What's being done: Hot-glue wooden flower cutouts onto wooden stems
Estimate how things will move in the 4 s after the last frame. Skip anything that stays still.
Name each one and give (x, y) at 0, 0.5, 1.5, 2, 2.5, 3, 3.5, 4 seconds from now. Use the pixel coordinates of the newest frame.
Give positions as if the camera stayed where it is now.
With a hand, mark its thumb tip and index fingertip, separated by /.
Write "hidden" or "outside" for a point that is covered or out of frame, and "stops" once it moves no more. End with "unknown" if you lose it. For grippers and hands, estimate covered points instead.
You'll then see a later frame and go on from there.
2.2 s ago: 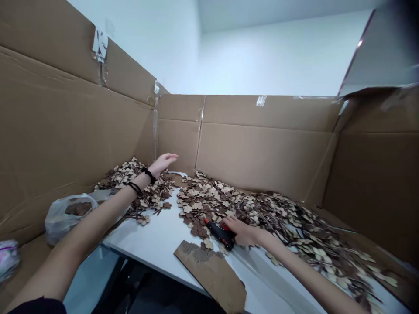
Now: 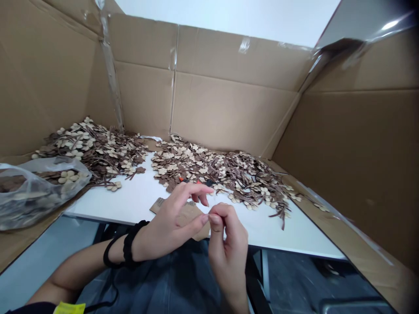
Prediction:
left hand: (206, 214)/(212, 193) (200, 224)/(207, 214) (188, 223)/(217, 218) (209, 279)/(237, 240) (198, 239)/(203, 239) (196, 239)/(202, 233) (195, 244)/(207, 238) (194, 228)/(202, 230)
right hand: (211, 215)/(206, 222) (221, 210)/(219, 207) (214, 218)/(213, 214) (238, 215)/(229, 224) (233, 251)/(215, 257) (203, 232)/(202, 251) (206, 234)/(208, 260) (208, 230)/(205, 231)

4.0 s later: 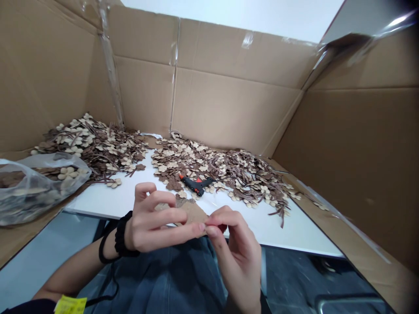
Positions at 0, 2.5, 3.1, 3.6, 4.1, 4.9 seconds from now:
left hand: (193, 225)/(202, 227) (180, 198)/(181, 207) (193, 222)/(193, 223) (189, 221)/(183, 221) (178, 194)/(179, 199) (146, 179)/(140, 196)

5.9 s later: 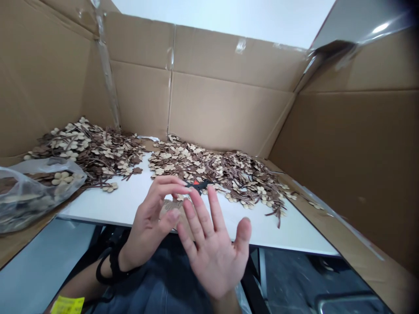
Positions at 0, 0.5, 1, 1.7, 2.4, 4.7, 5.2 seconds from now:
left hand: (177, 208)/(187, 193) (171, 197)/(183, 198) (202, 218)/(198, 227) (195, 217)/(189, 233) (195, 213)/(191, 233) (188, 174)/(190, 177) (188, 168)/(188, 171)
right hand: (246, 218)/(208, 190) (221, 224)/(185, 201) (203, 223)/(198, 200) (202, 218)/(195, 220) (199, 217)/(195, 222) (234, 214)/(218, 192) (202, 188)/(193, 183)

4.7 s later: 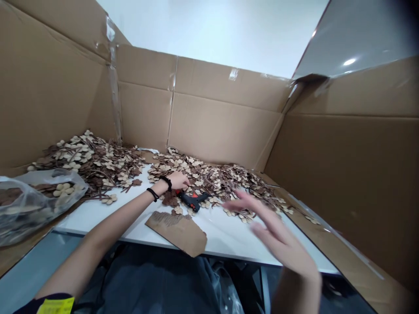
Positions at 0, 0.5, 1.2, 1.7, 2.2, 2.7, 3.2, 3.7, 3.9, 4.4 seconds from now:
black and orange hot glue gun: (192, 201) (192, 201) (209, 169) (209, 175) (213, 176) (214, 173) (213, 173) (218, 170) stops
brown wooden flower stem: hidden hidden (185, 168) (187, 173) (190, 175) (189, 168) (197, 180) (200, 179) stops
pale wooden flower cutout: hidden hidden hidden hidden hidden hidden hidden hidden (185, 197) (191, 184)
left hand: (187, 187)/(189, 189) (188, 180)/(187, 183) (185, 166)/(186, 167) (188, 169)/(190, 173) (189, 171)/(189, 176) (186, 168)/(187, 172) (194, 180)/(192, 185) (191, 186)/(187, 193) (187, 202)/(183, 200) (194, 185)/(191, 184)
right hand: (232, 226)/(217, 204) (201, 200)/(191, 195) (208, 169)/(203, 179) (209, 175)/(210, 182) (211, 175)/(213, 186) (212, 173)/(213, 181) (202, 181)/(202, 180) (206, 179)/(208, 178) stops

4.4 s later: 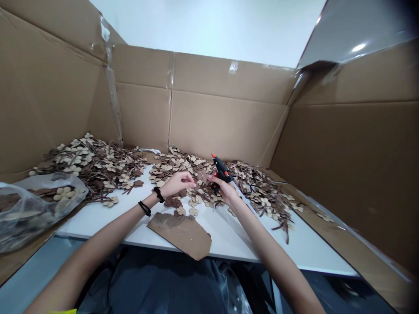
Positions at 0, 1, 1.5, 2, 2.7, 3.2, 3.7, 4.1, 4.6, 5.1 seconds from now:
black and orange hot glue gun: (221, 169) (212, 172) (212, 173) (212, 173) (212, 173) (213, 173) (230, 166) (230, 165) (217, 171) (209, 176)
brown wooden flower stem: (203, 178) (198, 184) (198, 183) (199, 183) (199, 185) (199, 185) (104, 121) hidden hidden hidden
pale wooden flower cutout: (192, 184) (196, 184) (196, 183) (197, 183) (197, 185) (197, 185) (104, 119) hidden hidden hidden
brown wooden flower stem: hidden hidden hidden hidden hidden hidden hidden (195, 188) (187, 177) (189, 175)
left hand: (196, 185)/(192, 184) (197, 181)/(191, 183) (196, 180)/(190, 181) (197, 181)/(196, 179) (199, 184)/(196, 185) (198, 183)/(196, 185) (120, 131)/(126, 134) (193, 189)/(193, 191) (187, 171)/(186, 177) (189, 167)/(188, 175)
right hand: (209, 177)/(213, 175) (203, 181)/(205, 181) (202, 181)/(204, 181) (202, 181)/(203, 181) (202, 184)/(205, 182) (202, 184)/(205, 181) (217, 171)/(220, 171) (216, 171)/(219, 169) (215, 172)/(208, 180) (212, 174)/(212, 186)

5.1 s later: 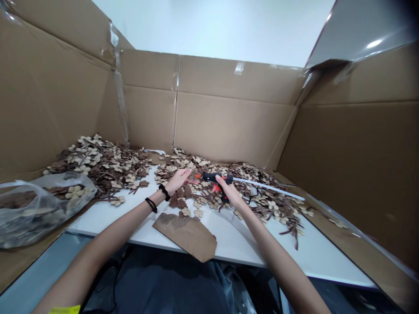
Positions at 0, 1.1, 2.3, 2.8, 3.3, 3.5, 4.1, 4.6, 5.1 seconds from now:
brown wooden flower stem: (194, 176) (194, 176) (205, 183) (206, 183) (206, 184) (205, 183) (205, 186) stops
pale wooden flower cutout: hidden hidden hidden (198, 199) (198, 185) (198, 185) (201, 186) stops
left hand: (194, 168)/(193, 176) (195, 169)/(196, 175) (198, 197)/(195, 197) (198, 202)/(196, 202) (201, 183)/(196, 185) (203, 184)/(196, 185) (203, 185)/(196, 186) (205, 188)/(201, 182) (204, 186)/(201, 190)
right hand: (217, 176)/(217, 188) (217, 174)/(220, 192) (211, 181)/(214, 182) (211, 181)/(214, 182) (210, 181)/(214, 182) (210, 181)/(214, 182) (209, 182)/(210, 183) (207, 183)/(208, 186) (205, 185)/(207, 184)

